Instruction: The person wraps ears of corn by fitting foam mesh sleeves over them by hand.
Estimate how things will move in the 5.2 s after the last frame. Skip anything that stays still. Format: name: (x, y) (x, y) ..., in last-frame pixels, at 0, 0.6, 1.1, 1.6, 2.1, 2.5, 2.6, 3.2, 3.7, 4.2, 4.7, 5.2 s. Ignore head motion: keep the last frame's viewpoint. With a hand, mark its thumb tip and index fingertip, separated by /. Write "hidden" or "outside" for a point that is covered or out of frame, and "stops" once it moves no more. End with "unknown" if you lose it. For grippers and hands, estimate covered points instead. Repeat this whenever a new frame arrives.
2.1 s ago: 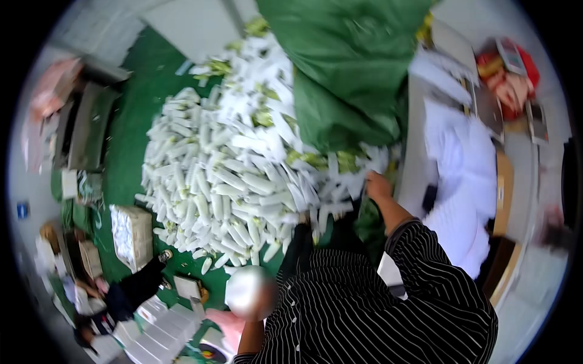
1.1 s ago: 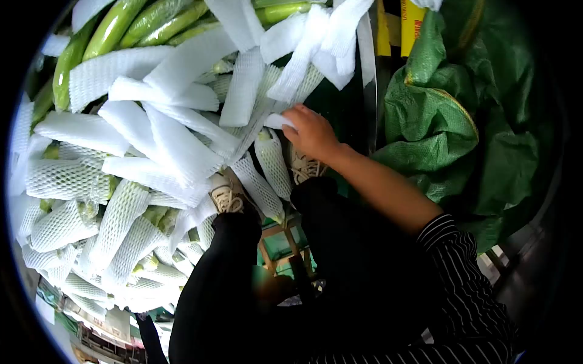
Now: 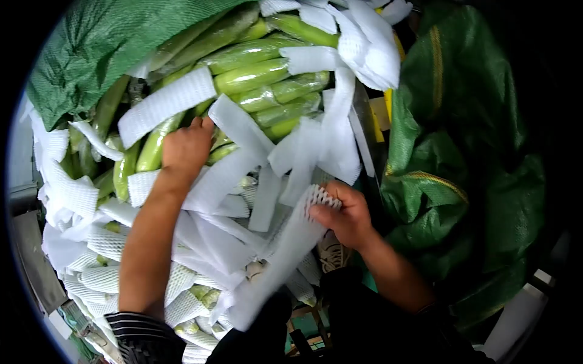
white foam mesh sleeve: (282, 255) (388, 237) (325, 154) (212, 229) hidden hidden hidden hidden hidden hidden hidden hidden
plastic-wrapped ear of corn: (162, 138) (280, 197) (260, 166) (215, 212) hidden hidden hidden hidden hidden hidden hidden hidden
white foam mesh sleeve: (241, 129) (241, 129) (241, 129) (241, 129) (252, 123) (308, 191) (292, 219) (362, 139) (292, 160) (134, 229) (151, 231) (151, 231)
plastic-wrapped ear of corn: hidden hidden hidden hidden (225, 152) (278, 189) (285, 180) (282, 159) (294, 154) (133, 230) (151, 231) (151, 231)
white foam mesh sleeve: hidden hidden hidden hidden hidden hidden hidden hidden hidden (316, 162) (295, 134) (265, 211)
plastic-wrapped ear of corn: hidden hidden hidden hidden hidden hidden (187, 154) (187, 154) (187, 154) (187, 154) (188, 137) (263, 169)
left hand: (204, 134)/(203, 130) (297, 222)/(312, 212) (272, 164)/(279, 155) (266, 206)/(265, 194) (249, 149)/(247, 142) (301, 181)/(286, 142) (302, 176)/(297, 156) (282, 178)/(288, 159) (259, 174)/(258, 167) (259, 218)/(258, 202) (227, 140)/(221, 132) (291, 165)/(285, 157)
right hand: (313, 212)/(318, 211) (353, 199)/(328, 178) (307, 142)/(296, 137) (249, 175)/(244, 169) (258, 137)/(268, 121) (302, 195)/(309, 138) (312, 188)/(299, 168) (301, 147)/(291, 141) (294, 168)/(295, 155) (220, 216)/(200, 198) (300, 119)/(318, 110) (298, 182)/(293, 167)

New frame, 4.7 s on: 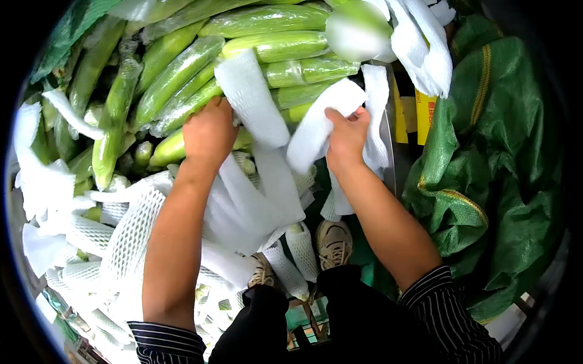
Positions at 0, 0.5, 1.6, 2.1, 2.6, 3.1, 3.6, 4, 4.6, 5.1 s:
white foam mesh sleeve: (323, 123) (306, 234) (293, 130) (87, 174) stops
plastic-wrapped ear of corn: (187, 111) (300, 169) (290, 140) (87, 178) stops
white foam mesh sleeve: hidden (338, 108) (338, 108) (316, 120) (355, 105) (322, 207) (439, 200) (381, 212) (296, 223) hidden
plastic-wrapped ear of corn: (173, 148) (173, 148) (173, 148) (198, 143) (270, 167) (299, 164) (334, 204) (331, 204) (291, 219) hidden
left hand: (234, 119)/(228, 108) (323, 164)/(318, 153) (260, 163)/(260, 139) (249, 149)/(250, 129) (309, 147)/(290, 108) (325, 157)/(320, 149) (333, 197)/(340, 183) (333, 208)/(335, 187) (310, 241)/(307, 230) (203, 123)/(203, 116)
right hand: (326, 106)/(346, 98) (332, 187)/(322, 165) (292, 156)/(287, 147) (326, 107)/(345, 78) (407, 112)/(398, 98) (328, 156)/(327, 133) (395, 175)/(382, 160) (363, 184)/(353, 179) (322, 208)/(315, 206) (259, 182)/(254, 141)

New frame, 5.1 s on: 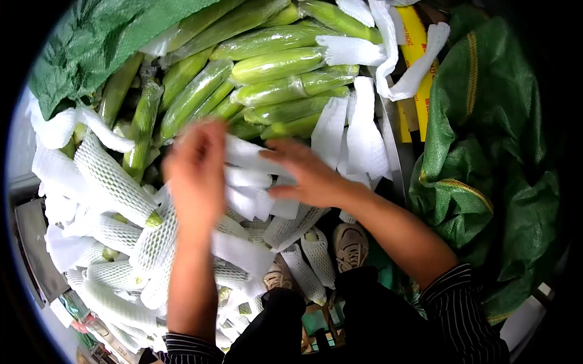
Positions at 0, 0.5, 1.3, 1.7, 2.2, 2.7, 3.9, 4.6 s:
white foam mesh sleeve: hidden (264, 146) (319, 204) (318, 237) (352, 242) (362, 225) (315, 241) (113, 188)
plastic-wrapped ear of corn: hidden (228, 123) (295, 183) (311, 197) (329, 215) (345, 230) (309, 233) (113, 188)
left hand: (218, 135)/(218, 129) (238, 133)/(232, 105) (323, 179)/(315, 168) (334, 236)/(342, 221) (341, 240)/(343, 226) (334, 245)/(351, 237) (311, 268)/(309, 260) (321, 263)/(319, 250)
right hand: (271, 185)/(265, 149) (284, 162)/(288, 131) (334, 185)/(351, 174) (336, 211)/(329, 197) (385, 219)/(381, 209) (376, 217)/(370, 212) (325, 246)/(320, 235) (365, 194)/(379, 177)

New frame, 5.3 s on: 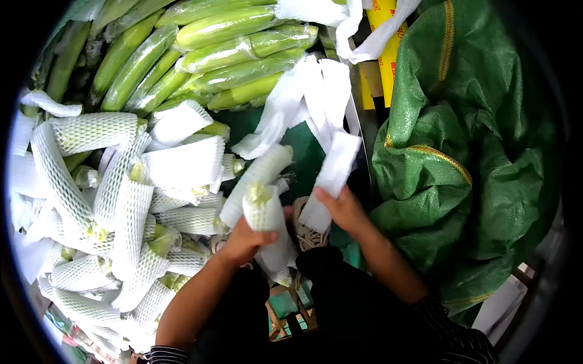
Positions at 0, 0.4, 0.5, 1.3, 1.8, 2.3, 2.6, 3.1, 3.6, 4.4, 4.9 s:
ear of corn in a foam sleeve: (266, 223) (266, 176) (261, 143) hidden hidden hidden hidden hidden hidden hidden hidden
white foam mesh sleeve: hidden hidden hidden (256, 132) (292, 230) (269, 187) (276, 231) (346, 152) (253, 116) (236, 147) (81, 260)
plastic-wrapped ear of corn: hidden hidden hidden (235, 83) (235, 83) (235, 83) (305, 77) (252, 130) (243, 136) (222, 135) (85, 260)
white foam mesh sleeve: (330, 180) (320, 184) (317, 185) (294, 194) stops
left hand: (277, 235)/(282, 209) (230, 240)/(242, 182) (254, 214)/(251, 192) (260, 184)/(249, 152) (274, 168)/(272, 149) (293, 71)/(298, 65) (288, 98)/(292, 93) (282, 176)/(294, 167) (222, 126)/(227, 114) (224, 168)/(210, 143) (251, 196)/(239, 165)
right hand: (314, 190)/(319, 182) (273, 240)/(282, 163) (247, 201)/(267, 128) (312, 168)/(309, 160) (290, 168)/(286, 138) (316, 171)/(327, 158) (324, 205)/(316, 178) (345, 124)/(308, 111) (264, 100)/(257, 88) (251, 136)/(239, 142) (208, 180)/(200, 154)

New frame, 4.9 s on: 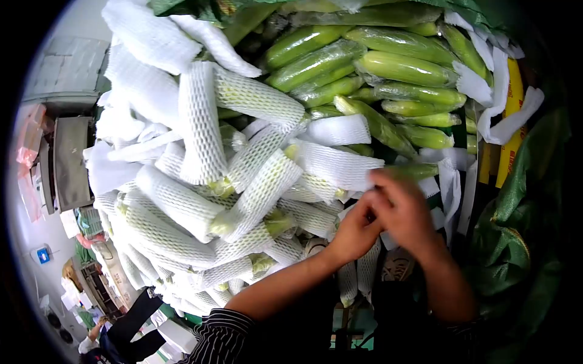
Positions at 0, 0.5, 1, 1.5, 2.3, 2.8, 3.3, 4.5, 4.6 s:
white foam mesh sleeve: hidden (435, 185) (433, 183) (449, 195) (421, 184) (470, 206) (400, 190) (401, 236) (401, 236)
plastic-wrapped ear of corn: (412, 170) (412, 170) (412, 170) (410, 163) (408, 153) (436, 182) (404, 195) (401, 236) (401, 236)
white foam mesh sleeve: (409, 232) (409, 232) (409, 232) (409, 232) (409, 232) (409, 232) (409, 232) (423, 237) (450, 223)
plastic-wrapped ear of corn: (375, 126) (375, 126) (375, 126) (375, 126) (375, 126) (375, 126) (375, 126) (383, 144) (424, 160)
left hand: (387, 221)/(386, 192) (394, 204)/(397, 192) (438, 197)/(432, 181) (405, 168)/(408, 154) (407, 187)/(410, 167) (407, 190)/(421, 183) (376, 180)/(371, 172) (414, 177)/(416, 171) (447, 183)/(453, 168)
right hand: (370, 196)/(372, 173) (427, 188)/(444, 171) (438, 198)/(439, 196) (483, 185)/(475, 182) (437, 190)/(444, 161) (443, 163)/(447, 160) (400, 176)/(401, 172) (425, 232)/(426, 226) (452, 213)/(462, 190)

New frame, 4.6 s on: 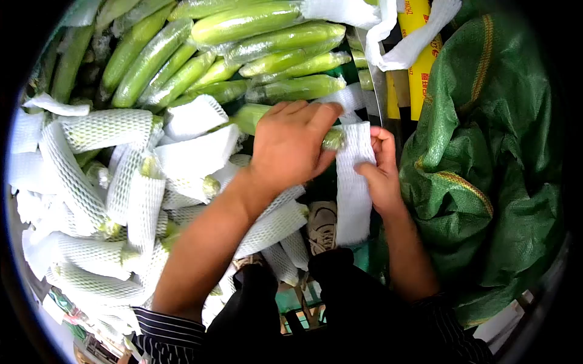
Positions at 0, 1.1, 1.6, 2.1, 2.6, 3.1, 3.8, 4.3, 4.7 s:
white foam mesh sleeve: (354, 182) (379, 147) (278, 212) (252, 227) stops
plastic-wrapped ear of corn: (273, 125) (274, 163) (277, 217) (252, 226) stops
white foam mesh sleeve: (362, 156) (362, 156) (362, 156) (348, 137) (343, 168) (328, 182) (266, 188) (372, 97) (303, 149)
plastic-wrapped ear of corn: (299, 89) (299, 89) (299, 89) (299, 89) (300, 128) (277, 114) (289, 134) (297, 148) (309, 157)
left hand: (331, 137)/(334, 117) (302, 169)/(307, 154) (249, 179)/(262, 178) (284, 109)/(294, 78) (286, 159)/(287, 131) (337, 148)/(331, 117) (305, 136)/(293, 134) (316, 152)/(321, 134) (266, 132)/(263, 123)
right hand: (356, 168)/(362, 137) (349, 125)/(324, 113) (290, 186)/(279, 180) (347, 161)/(357, 137) (340, 149)/(349, 124) (334, 156)/(338, 114) (318, 168)/(331, 130) (350, 105)/(328, 92) (297, 121)/(293, 114)

